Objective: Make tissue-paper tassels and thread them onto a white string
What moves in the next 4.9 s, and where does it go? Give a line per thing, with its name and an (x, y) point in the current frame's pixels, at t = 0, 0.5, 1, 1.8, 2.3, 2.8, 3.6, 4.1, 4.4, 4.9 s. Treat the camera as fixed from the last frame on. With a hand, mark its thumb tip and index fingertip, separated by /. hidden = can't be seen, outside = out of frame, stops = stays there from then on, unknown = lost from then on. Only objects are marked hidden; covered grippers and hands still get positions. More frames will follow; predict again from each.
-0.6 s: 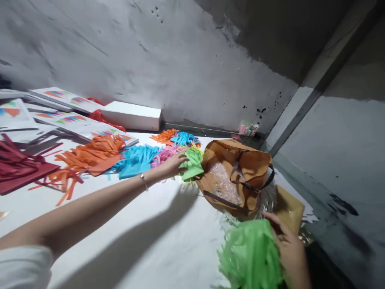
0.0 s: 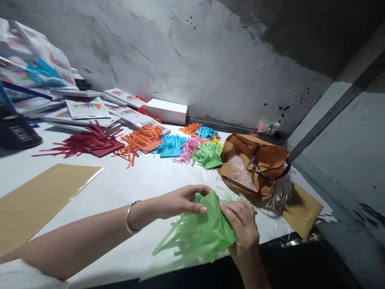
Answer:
green tissue-paper tassel sheet: (202, 231) (186, 241) (186, 247) (209, 241) (174, 219) (169, 220) (167, 219) stops
left hand: (208, 210)/(211, 202) (196, 230)/(203, 208) (195, 225)/(200, 205) (206, 265)/(218, 268) (129, 219)/(136, 212) (161, 240)/(168, 232) (161, 239)/(171, 233) (151, 242)/(155, 246) (158, 238)/(165, 226) (152, 224)/(159, 226)
right hand: (230, 222)/(224, 205) (223, 226)/(212, 215) (227, 232)/(215, 219) (236, 218)/(230, 206) (195, 233)/(188, 227) (195, 237)/(189, 230) (179, 232)/(175, 227) (184, 231)/(176, 229) (179, 232)/(172, 228) (235, 219)/(232, 212)

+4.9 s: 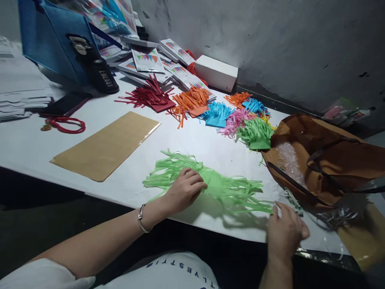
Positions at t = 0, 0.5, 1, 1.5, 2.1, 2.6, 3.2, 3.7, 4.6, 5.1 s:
left hand: (201, 185)/(206, 189) (201, 194)/(205, 196) (200, 200)/(202, 202) (195, 193)/(195, 199) (200, 176)/(198, 178) (203, 182)/(207, 179) (197, 185)/(195, 188) (198, 181)/(196, 179) (199, 185)/(196, 189) (197, 181)/(195, 182)
right hand: (279, 211)/(277, 203) (216, 204)/(209, 193) (231, 219)/(224, 205) (216, 199)/(211, 201) (218, 184)/(218, 187) (210, 189)/(208, 192) (216, 191)/(214, 195) (209, 191)/(206, 193) (217, 192)/(213, 193) (213, 186)/(211, 186)

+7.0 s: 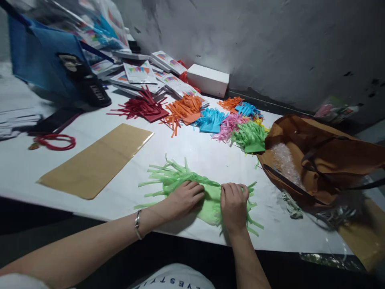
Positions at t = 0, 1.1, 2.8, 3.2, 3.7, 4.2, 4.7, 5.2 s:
green tissue-paper tassel sheet: (211, 183) (258, 232) (249, 212) (253, 221) (249, 241) (239, 263) (236, 267) (236, 270)
left hand: (201, 203)/(203, 200) (300, 233)/(275, 231) (271, 174)/(272, 173) (287, 173)/(276, 170) (265, 214)/(257, 212) (247, 227)/(250, 233) (242, 233)/(248, 240) (241, 236)/(245, 238)
right hand: (222, 187)/(219, 188) (285, 238)/(286, 226) (269, 214)/(261, 214) (276, 215)/(269, 213) (265, 223)/(257, 223) (255, 237)/(249, 249) (249, 242)/(245, 256) (251, 245)/(243, 253)

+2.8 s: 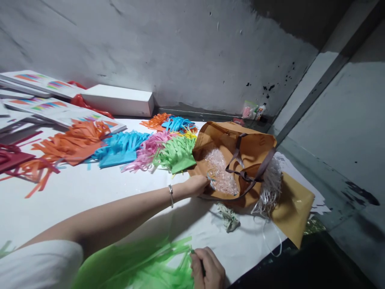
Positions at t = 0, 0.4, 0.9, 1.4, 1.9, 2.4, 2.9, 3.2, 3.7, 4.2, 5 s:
green tissue-paper tassel sheet: (171, 271) outside outside hidden hidden hidden hidden outside outside outside hidden
left hand: (207, 190)/(207, 190) (200, 194)/(196, 191) outside outside outside outside outside outside outside outside outside
right hand: (198, 257)/(190, 261) (199, 258)/(193, 259) outside outside outside outside outside outside outside outside outside

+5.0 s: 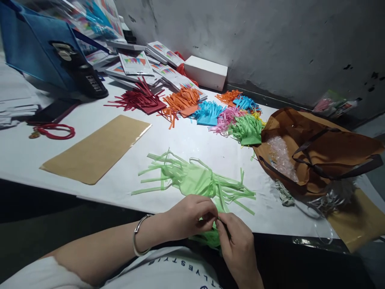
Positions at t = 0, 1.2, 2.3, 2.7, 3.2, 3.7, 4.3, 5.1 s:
green tissue-paper tassel sheet: (209, 236) (149, 133) stops
green tissue-paper tassel sheet: (196, 180) (200, 184) (200, 185) (201, 185) (204, 187) (203, 186) (200, 189) (197, 192)
left hand: (211, 215)/(215, 220) (189, 192)/(195, 191) (194, 180)/(191, 184) (196, 194)/(195, 189) (195, 193)/(194, 189) (193, 186)/(195, 191) (192, 183)/(188, 188) (190, 192)/(189, 195)
right hand: (222, 223)/(215, 220) (224, 194)/(233, 185) (209, 189)/(206, 185) (207, 192)/(205, 193) (224, 192)/(220, 188) (217, 198)/(214, 188) (212, 185)/(211, 189) (207, 195)/(204, 196)

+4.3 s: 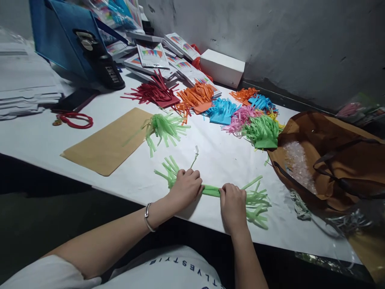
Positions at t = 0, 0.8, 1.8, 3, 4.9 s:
green tissue-paper tassel sheet: (211, 191) (208, 194) (205, 192) (214, 198) (265, 208)
left hand: (202, 184)/(198, 188) (201, 192)/(200, 196) (202, 191)/(202, 194) (212, 197)/(211, 202) (294, 175)/(290, 176)
right hand: (223, 188)/(222, 191) (218, 197)/(214, 198) (207, 194)/(204, 196) (219, 201)/(215, 200) (278, 204)/(269, 202)

